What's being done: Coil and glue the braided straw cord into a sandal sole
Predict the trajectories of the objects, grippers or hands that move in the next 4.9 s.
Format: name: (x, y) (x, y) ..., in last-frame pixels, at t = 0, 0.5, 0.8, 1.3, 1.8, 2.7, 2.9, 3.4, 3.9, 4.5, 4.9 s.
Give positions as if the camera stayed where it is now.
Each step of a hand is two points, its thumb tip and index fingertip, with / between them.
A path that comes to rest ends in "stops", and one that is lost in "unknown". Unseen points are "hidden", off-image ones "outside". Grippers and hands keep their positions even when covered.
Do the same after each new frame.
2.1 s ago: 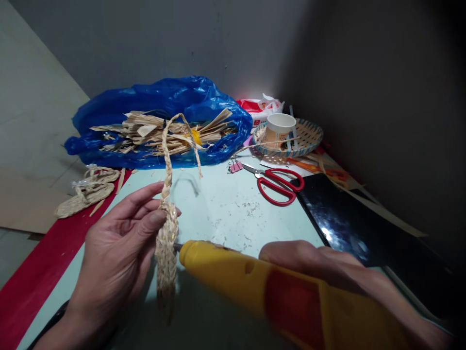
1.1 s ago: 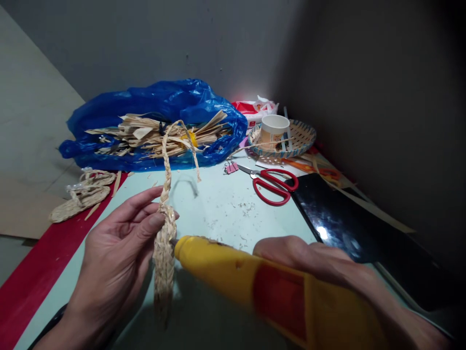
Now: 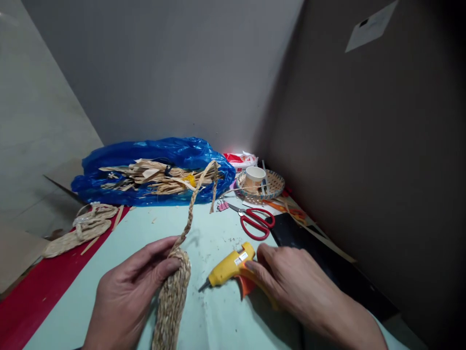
braided straw sole with loose cord: (171, 303) (186, 310) (181, 302) (181, 299) (180, 301) (175, 308) (174, 312) (172, 316) (173, 326) (171, 320) (175, 318)
yellow hot glue gun: (242, 265) (230, 260) stops
left hand: (179, 252)/(171, 239) (195, 269)/(191, 257) (195, 259)/(190, 253) (193, 260)/(187, 258) (191, 259)/(185, 255) (194, 256)/(188, 254) (193, 255)/(187, 252) (195, 258)/(186, 252) (195, 263)/(191, 260) (193, 263)/(185, 260) (196, 263)/(185, 261)
right hand: (248, 258)/(262, 276) (216, 251)/(217, 261) (215, 271)/(213, 278) (219, 278)/(205, 289) (216, 285)/(202, 294) (208, 296)/(190, 296) (207, 302)/(187, 291) (206, 299)/(186, 286) (207, 308)/(183, 296) (201, 320)/(183, 305) (199, 308)/(185, 292)

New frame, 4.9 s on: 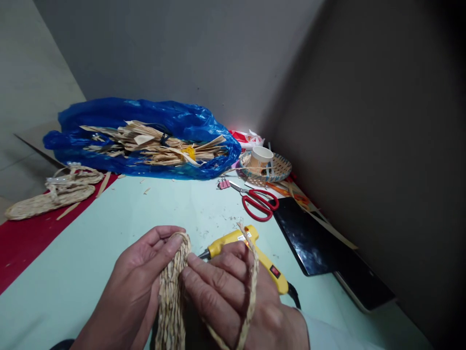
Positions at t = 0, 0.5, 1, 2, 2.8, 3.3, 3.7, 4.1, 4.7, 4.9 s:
braided straw sole with loose cord: (172, 295) (179, 297) (173, 296) (179, 276) (186, 243) (195, 224) (207, 213) (222, 197) (212, 212) (200, 222)
left hand: (199, 236)/(183, 234) (196, 238)/(188, 235) (188, 230)/(183, 239) (187, 222)/(176, 211) (166, 200)/(158, 202) (166, 197)/(163, 207) (159, 191)/(151, 216) (191, 223)/(172, 239) (166, 197)/(185, 197) (190, 223)/(192, 219)
right hand: (204, 286)/(185, 267) (207, 284)/(183, 274) (213, 296)/(186, 287) (210, 276)/(181, 268) (196, 269)/(194, 232) (220, 232)/(210, 217) (230, 224)/(220, 207) (242, 206)/(235, 194) (232, 222)/(223, 208) (221, 232)/(213, 219)

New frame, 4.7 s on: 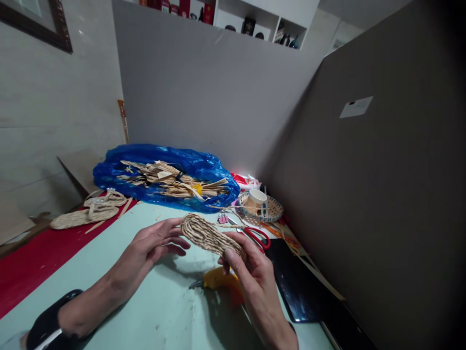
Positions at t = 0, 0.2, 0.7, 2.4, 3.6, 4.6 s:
braided straw sole with loose cord: (211, 238) (202, 245) (199, 248) (188, 249) (207, 235) (189, 260)
left hand: (181, 223)/(192, 224) (195, 245)/(195, 243) (195, 246)/(197, 246) (196, 240)/(202, 243) (198, 254)/(199, 249) (185, 238)/(183, 236)
right hand: (225, 246)/(220, 237) (216, 254)/(211, 246) (213, 256)/(207, 256) (189, 287)/(201, 320) (209, 261)/(212, 298) (222, 245)/(224, 273)

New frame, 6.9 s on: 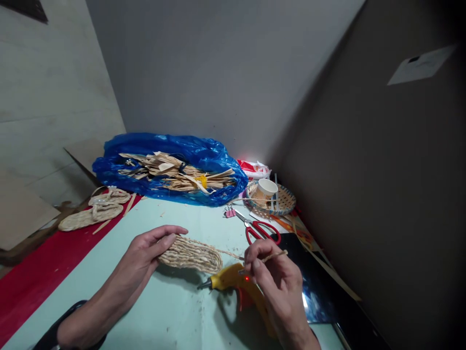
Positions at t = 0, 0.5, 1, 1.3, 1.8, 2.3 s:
braided straw sole with loose cord: (189, 255) (187, 251) (186, 249) (190, 264) (200, 314) (211, 349)
left hand: (183, 232)/(184, 231) (182, 234)/(182, 229) (182, 236)/(180, 228) (184, 234)/(187, 227) (200, 263)/(197, 269) (208, 289)/(207, 290)
right hand: (252, 255)/(248, 265) (249, 251)/(243, 255) (256, 257)/(241, 265) (264, 255)/(256, 276) (274, 233)/(272, 247) (272, 233)/(273, 240)

